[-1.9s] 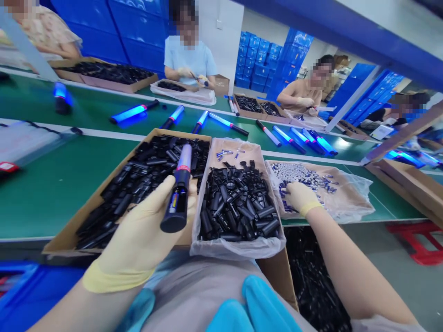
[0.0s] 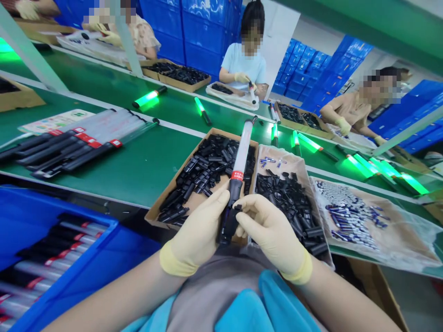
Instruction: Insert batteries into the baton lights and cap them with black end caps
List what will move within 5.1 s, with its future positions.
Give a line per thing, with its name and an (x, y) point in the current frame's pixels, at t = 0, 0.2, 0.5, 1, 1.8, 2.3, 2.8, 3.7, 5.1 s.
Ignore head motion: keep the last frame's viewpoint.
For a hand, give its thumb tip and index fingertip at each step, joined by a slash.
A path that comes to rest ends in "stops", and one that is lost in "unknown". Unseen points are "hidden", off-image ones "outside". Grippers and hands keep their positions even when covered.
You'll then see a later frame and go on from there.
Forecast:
baton light with black handle: (237, 179) (263, 196) (215, 176) (177, 160) (223, 181) (182, 152) (165, 150) (304, 212) hidden
small blue battery: (228, 221) (237, 225) (215, 216) (181, 202) (214, 214) (183, 195) (177, 194) hidden hidden
black plastic battery cover: (237, 215) (247, 223) hidden hidden hidden hidden hidden hidden hidden
black plastic battery cover: hidden hidden hidden hidden hidden hidden (215, 211) (254, 237) hidden
right hand: (236, 217)/(234, 209) (255, 218)/(247, 203) (280, 199)/(273, 195) (214, 195)/(207, 193) (265, 206)/(256, 198) (213, 197)/(210, 194) (214, 211)/(220, 205) (261, 234)/(249, 247) unknown

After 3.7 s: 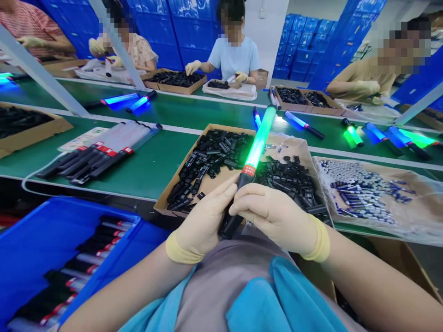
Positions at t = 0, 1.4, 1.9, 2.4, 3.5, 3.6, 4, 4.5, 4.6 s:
baton light with black handle: (248, 174) hidden (432, 134) stops
baton light with black handle: hidden (112, 149) (177, 154) (259, 161) (263, 167) (265, 169) (277, 183) (285, 189) (279, 187)
small blue battery: hidden hidden hidden hidden (271, 206) (268, 206) (270, 214) (275, 223) (270, 217)
small blue battery: hidden hidden hidden hidden hidden hidden hidden (287, 222) (275, 214)
left hand: (239, 191)/(248, 175) (113, 165)/(105, 164) unknown

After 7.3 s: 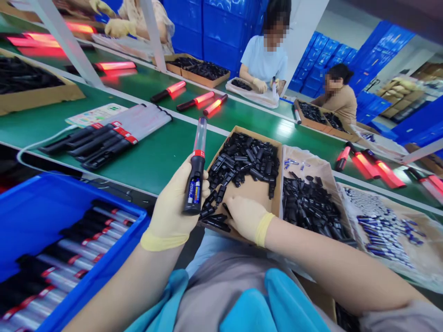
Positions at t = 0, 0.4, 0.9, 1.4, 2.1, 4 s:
baton light with black handle: (198, 162) (249, 181) (311, 207) (315, 199) (293, 150) outside
small blue battery: (191, 192) (235, 216) hidden hidden hidden hidden
small blue battery: (197, 192) (240, 217) hidden hidden hidden hidden
black plastic battery cover: (227, 210) (262, 208) (287, 241) (291, 229) hidden hidden
left hand: (193, 162)/(202, 159) (241, 183)/(243, 173) (286, 206)/(294, 195) (283, 193)/(295, 188) (261, 162)/(278, 167) (355, 217)/(348, 232)
right hand: (233, 212)/(230, 205) (276, 208)/(265, 203) (290, 229)/(282, 238) (287, 229)/(293, 212) (279, 188)/(268, 186) (408, 256)/(410, 243)

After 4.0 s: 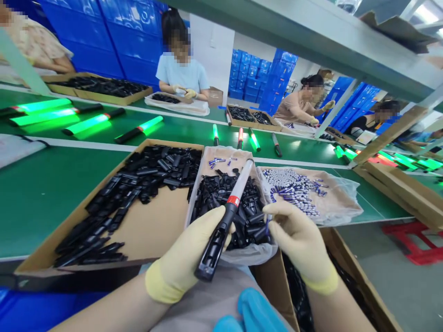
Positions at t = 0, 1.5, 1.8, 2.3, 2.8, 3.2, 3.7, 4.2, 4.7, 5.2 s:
baton light with black handle: (230, 208) (198, 196) (187, 198) (174, 198) (176, 186) (187, 189) (190, 186) (196, 190) (189, 196) (125, 203)
small blue battery: (267, 219) (196, 233) (188, 238) (176, 243) (172, 229) (182, 232) (178, 220) (180, 225) (179, 237) hidden
small blue battery: hidden hidden (277, 196) (216, 223) (190, 219) (184, 228) (185, 216) (188, 220) (186, 232) hidden
small blue battery: hidden hidden hidden hidden hidden hidden hidden hidden (217, 215) (107, 250)
left hand: (228, 203)/(231, 218) (199, 193)/(204, 204) (189, 195)/(193, 209) (172, 196)/(184, 207) (172, 186)/(185, 201) (184, 187)/(198, 196) (193, 186)/(198, 193) (196, 189)/(202, 197) (188, 193)/(196, 207) (124, 201)/(136, 209)
right hand: (272, 220)/(267, 209) (279, 212)/(276, 216) (281, 203)/(275, 196) (218, 222)/(219, 210) (198, 220)/(193, 210) (190, 220)/(187, 221) (274, 185)/(268, 181) (281, 210)/(278, 212) (216, 218)/(214, 203) (108, 250)/(108, 235)

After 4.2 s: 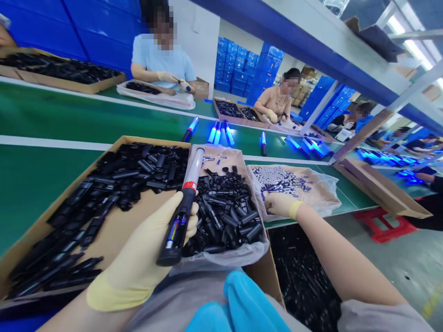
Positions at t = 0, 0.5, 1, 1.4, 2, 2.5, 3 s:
baton light with black handle: (187, 196) (179, 201) (103, 216) outside (23, 231) (54, 224) (31, 220)
small blue battery: (172, 234) (170, 247) hidden hidden hidden hidden hidden
small blue battery: (180, 228) (178, 240) hidden hidden hidden hidden hidden
small blue battery: hidden (212, 221) (85, 274) outside outside (38, 262) (7, 285)
left hand: (188, 194)/(194, 202) (178, 199)/(188, 213) (102, 214)/(117, 220) outside/(27, 230) (24, 227)/(57, 227) (54, 221)/(83, 216) (32, 218)/(59, 226)
right hand: (272, 208)/(268, 210) (211, 224)/(208, 209) (86, 273)/(84, 255) outside (19, 276)/(2, 276) (61, 251)/(51, 258) (3, 293)/(15, 277)

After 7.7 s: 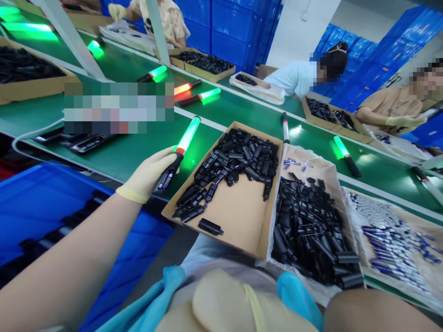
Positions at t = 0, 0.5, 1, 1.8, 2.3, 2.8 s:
baton light with black handle: (179, 153) (177, 156) (177, 156) (176, 149) (260, 188) (294, 202)
small blue battery: (167, 180) (166, 185) (164, 185) (170, 183) (241, 240) hidden
black plastic battery cover: (210, 227) (210, 227) (210, 227) (211, 221) (270, 252) (282, 272)
left hand: (180, 157)/(181, 150) (178, 157)/(181, 151) (177, 156)/(182, 152) (180, 152)/(182, 146) (257, 196)/(259, 179) (286, 229)/(297, 208)

